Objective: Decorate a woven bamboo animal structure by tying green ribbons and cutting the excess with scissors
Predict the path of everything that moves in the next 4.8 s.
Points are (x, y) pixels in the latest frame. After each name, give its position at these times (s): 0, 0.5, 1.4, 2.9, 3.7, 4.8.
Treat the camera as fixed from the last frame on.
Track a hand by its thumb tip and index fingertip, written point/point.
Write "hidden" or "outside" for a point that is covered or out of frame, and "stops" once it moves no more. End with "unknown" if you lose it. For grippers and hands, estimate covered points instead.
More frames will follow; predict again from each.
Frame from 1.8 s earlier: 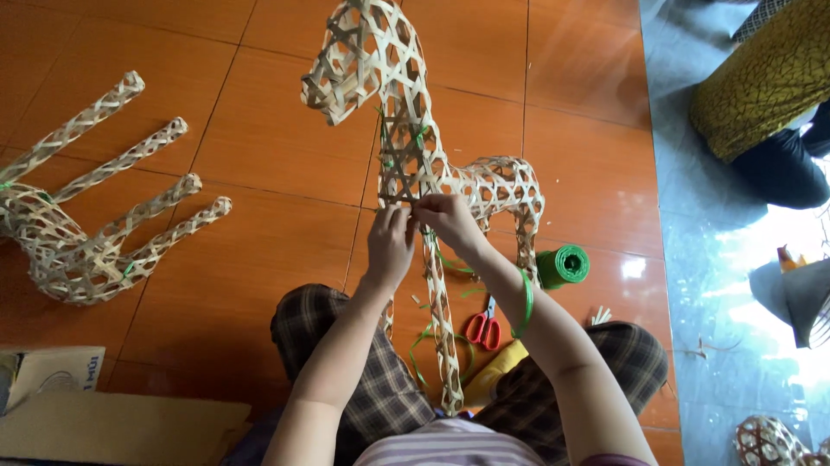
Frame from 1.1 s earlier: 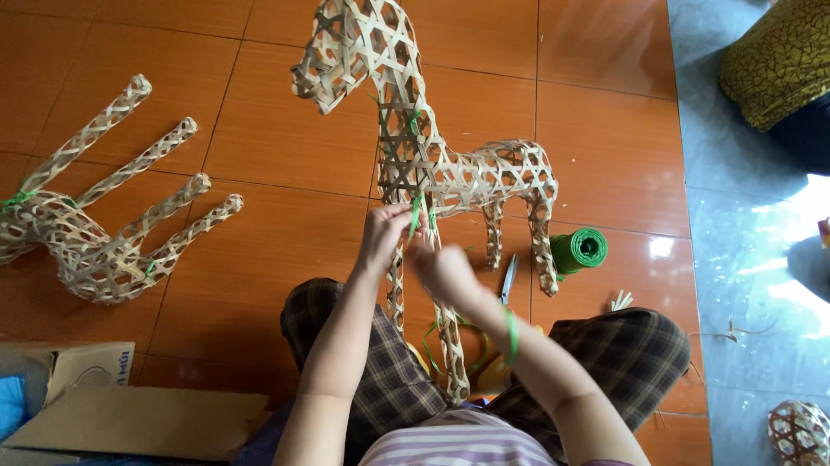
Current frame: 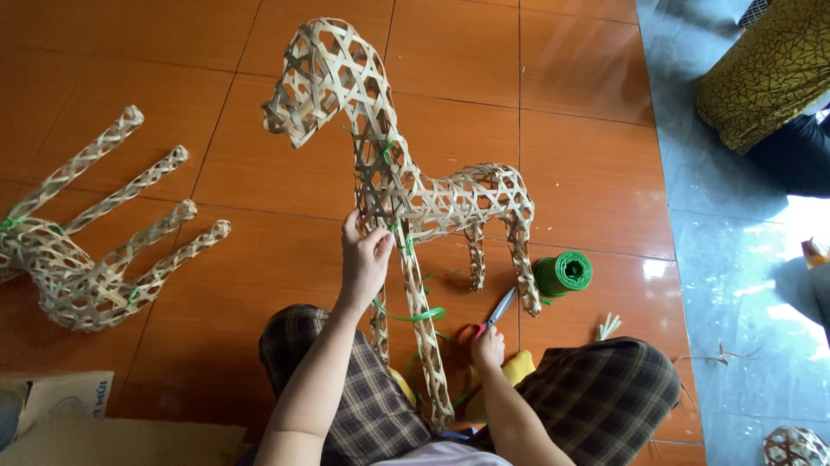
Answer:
woven bamboo animal figure: (409, 192) (408, 191) (417, 191) (407, 195) (416, 193) (425, 176)
red-handled scissors: (486, 326) (486, 325) (481, 324) (410, 261) (426, 267) (471, 345)
green ribbon strip: (423, 315) (418, 313) (415, 316) (401, 317) (398, 320) (394, 280)
right hand: (477, 332)/(487, 335) (467, 336)/(485, 329) (458, 321)/(459, 325) (435, 247)/(411, 279) (440, 256)/(430, 296) (413, 318)/(429, 299)

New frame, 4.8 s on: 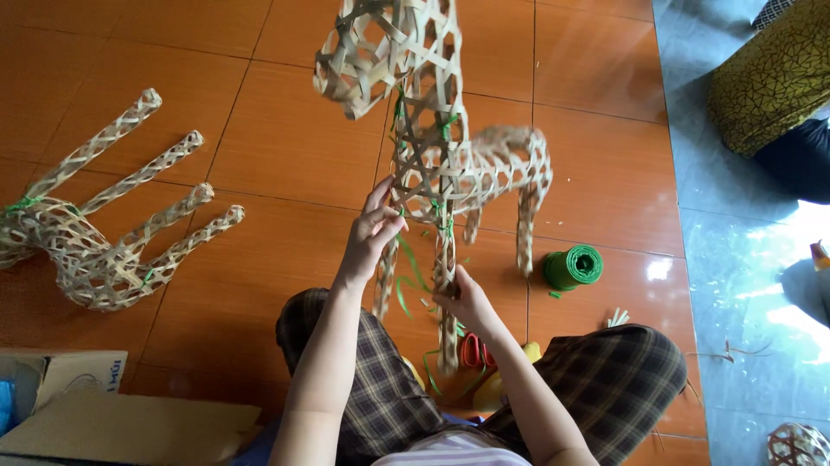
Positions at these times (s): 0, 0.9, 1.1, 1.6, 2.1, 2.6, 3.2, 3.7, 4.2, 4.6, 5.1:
woven bamboo animal figure: (444, 158) (509, 177) (509, 177) (502, 174) (447, 168) (419, 186) (428, 192) (430, 198) (468, 160) (452, 176) (457, 188)
green ribbon strip: (410, 265) (428, 316) (429, 330) (438, 325) stops
left hand: (406, 219)/(408, 229) (441, 285)/(441, 286) (440, 290)/(439, 279) (440, 197)/(441, 205) (395, 198)/(395, 193) (353, 205)/(356, 204) (376, 201)/(379, 212) (343, 200)/(354, 211) (413, 180)/(423, 192) (412, 173)/(411, 188) (401, 187)/(413, 189)
right hand: (425, 303)/(442, 284) (451, 320)/(457, 315) (449, 384)/(456, 375) (438, 356)/(445, 343) (537, 293)/(554, 274) (572, 264)/(568, 254) (578, 269)/(595, 219) (564, 261)/(572, 243) (532, 275)/(529, 261) (496, 269)/(502, 259) (482, 265)/(485, 268)

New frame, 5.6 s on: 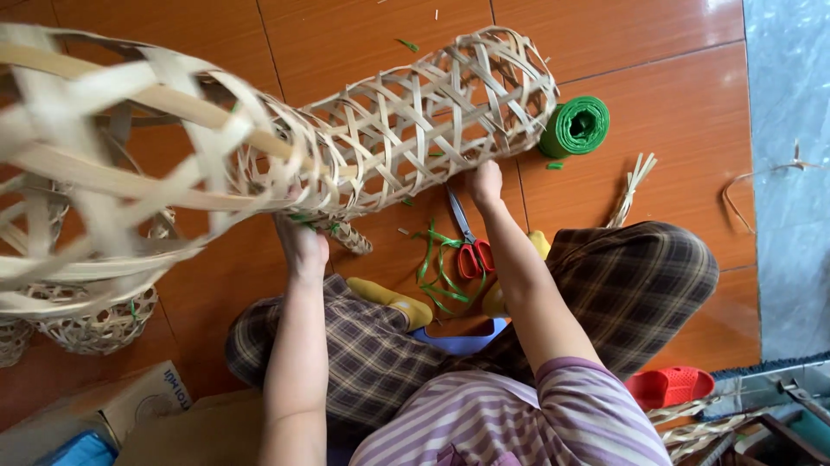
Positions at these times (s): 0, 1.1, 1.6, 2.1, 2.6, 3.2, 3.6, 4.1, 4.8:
woven bamboo animal figure: (344, 153) (358, 160) (329, 214) (318, 228) (318, 228) (318, 228) (317, 207) (322, 217) (335, 204)
green ribbon strip: (428, 256) (428, 256) (437, 272) (441, 289) (405, 261) (375, 243) (390, 190) (366, 198) (370, 208)
left hand: (298, 179)/(307, 164) (352, 218)/(350, 219) (356, 218)/(349, 212) (362, 238)/(362, 238) (371, 262)/(376, 264) (366, 239)/(370, 235) (360, 187)/(357, 162) (374, 199)/(378, 187) (366, 193)/(377, 182)
right hand: (460, 163)/(468, 171) (468, 149)/(504, 126) (432, 253)/(431, 226) (417, 247)/(412, 245) (463, 269)/(445, 266) (388, 240)/(385, 239) (412, 218)/(402, 241) (387, 214)/(378, 224) (371, 197)/(367, 199)

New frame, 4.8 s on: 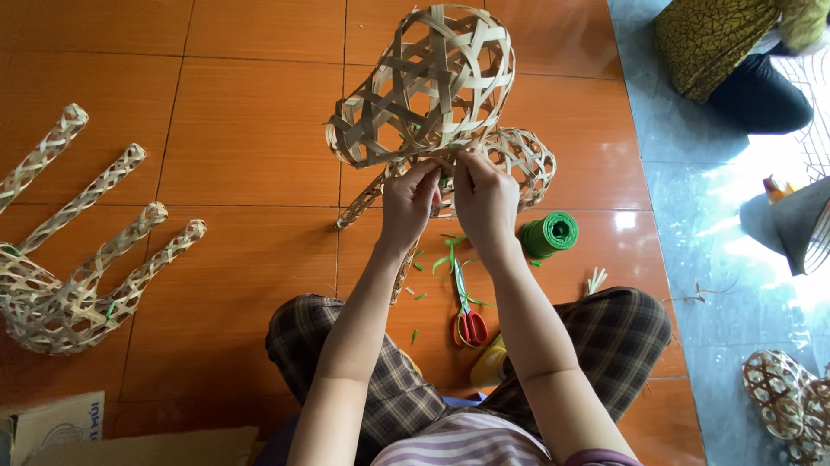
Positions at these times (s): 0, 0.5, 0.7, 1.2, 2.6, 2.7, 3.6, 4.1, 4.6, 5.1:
woven bamboo animal figure: (447, 140) (450, 136) (441, 136) (444, 140) (433, 163) (434, 163) (412, 166) (420, 161) (422, 168) (414, 165)
green ribbon strip: (446, 175) (445, 168) (438, 169) (435, 170) (421, 234) (415, 233) (436, 271) (421, 266) (423, 258) (450, 258)
left hand: (440, 171)/(449, 166) (435, 168)/(438, 155) (434, 167)/(441, 160) (436, 160)/(443, 161) (448, 202)/(447, 197) (448, 205)/(443, 199) (413, 194)/(404, 199) (400, 197)/(396, 207) (415, 207)/(418, 221) (399, 207)/(395, 201)
right hand: (458, 156)/(452, 161) (461, 163)/(459, 169) (448, 158)/(443, 159) (443, 163)/(449, 181) (455, 194)/(439, 181) (450, 192)/(440, 188) (419, 189)/(406, 184) (436, 169)/(438, 172) (431, 197)/(430, 204) (418, 206)/(401, 199)

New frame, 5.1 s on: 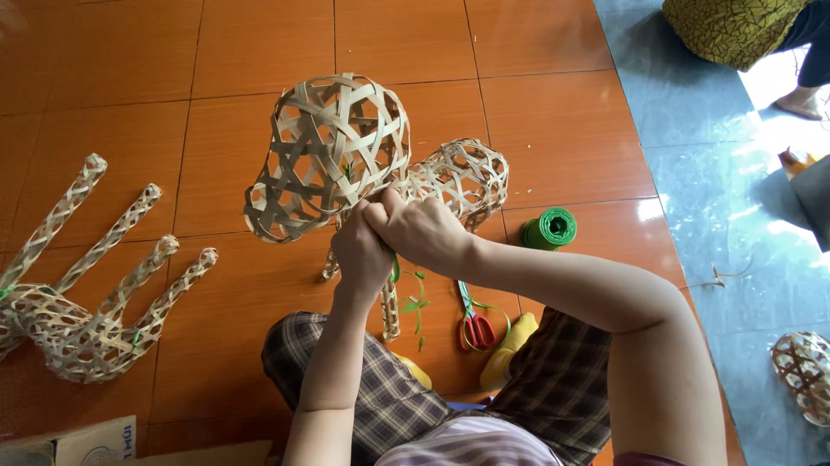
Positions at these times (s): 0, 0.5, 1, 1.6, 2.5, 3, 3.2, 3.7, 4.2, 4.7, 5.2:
woven bamboo animal figure: (386, 179) (383, 185) (382, 188) (376, 189) (373, 185) (380, 195) (371, 194) (362, 201) (367, 196) stops
red-handled scissors: (471, 317) (471, 317) (471, 317) (471, 317) (471, 317) (471, 317) (471, 317) (457, 318) (452, 318) (453, 320) (432, 271)
green ribbon strip: (396, 269) (388, 238) (456, 252) (455, 256) (461, 252) (428, 350) (365, 284) (350, 221) (375, 273) (369, 273) (369, 268)
thin green ribbon strip: (482, 307) (482, 307) (482, 307) (482, 307) (482, 307) (482, 307) (482, 307) (482, 307) (451, 304) (444, 294) (369, 265)
left hand: (385, 220)/(380, 214) (383, 224)/(377, 216) (384, 224)/(382, 219) (375, 216)/(354, 203) (371, 218)/(370, 223) (376, 215)/(366, 224) (353, 212)/(350, 219) (349, 224)/(346, 230) (346, 219)/(348, 222) (338, 216)/(341, 218) (343, 218)/(351, 220)
right hand: (399, 217)/(382, 213) (377, 240)/(388, 239) (388, 219)/(364, 209) (376, 218)/(371, 215) (377, 197)/(370, 199) (366, 301)/(370, 301) (392, 316)/(389, 316) (452, 331)/(463, 322) (440, 330)/(448, 322) (453, 329)/(459, 331) (452, 283)/(428, 288)

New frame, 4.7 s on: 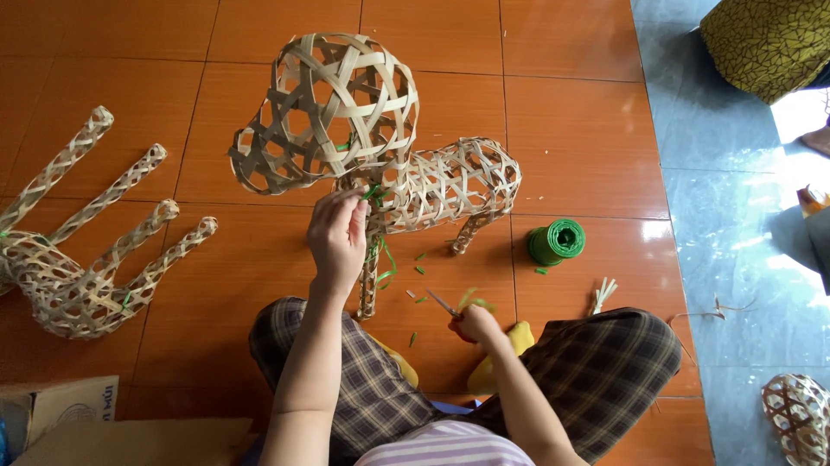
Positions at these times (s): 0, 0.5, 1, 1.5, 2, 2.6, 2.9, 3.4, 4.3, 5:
red-handled scissors: (456, 316) (455, 271) (422, 234) (474, 308) stops
thin green ribbon strip: (472, 303) (406, 289) (432, 244) (488, 289) (483, 213) (431, 262) (416, 269) (374, 237) (360, 222) (391, 207)
left hand: (365, 198)/(367, 200) (369, 200)/(376, 204) (364, 198)/(371, 197) (389, 240)/(391, 248) (428, 299)/(428, 298) (371, 270)/(367, 275) (363, 242)/(361, 243) (412, 266)/(409, 269) (397, 230)/(402, 247) (392, 229)/(394, 242)
right hand: (454, 325)/(459, 327) (473, 287)/(444, 286) (422, 257)/(414, 248) (453, 312)/(463, 319) (438, 297)/(422, 294) (430, 305)/(426, 314) (434, 299)/(429, 301) (410, 276)/(408, 280) (399, 246)/(397, 250) (394, 248)/(393, 254)

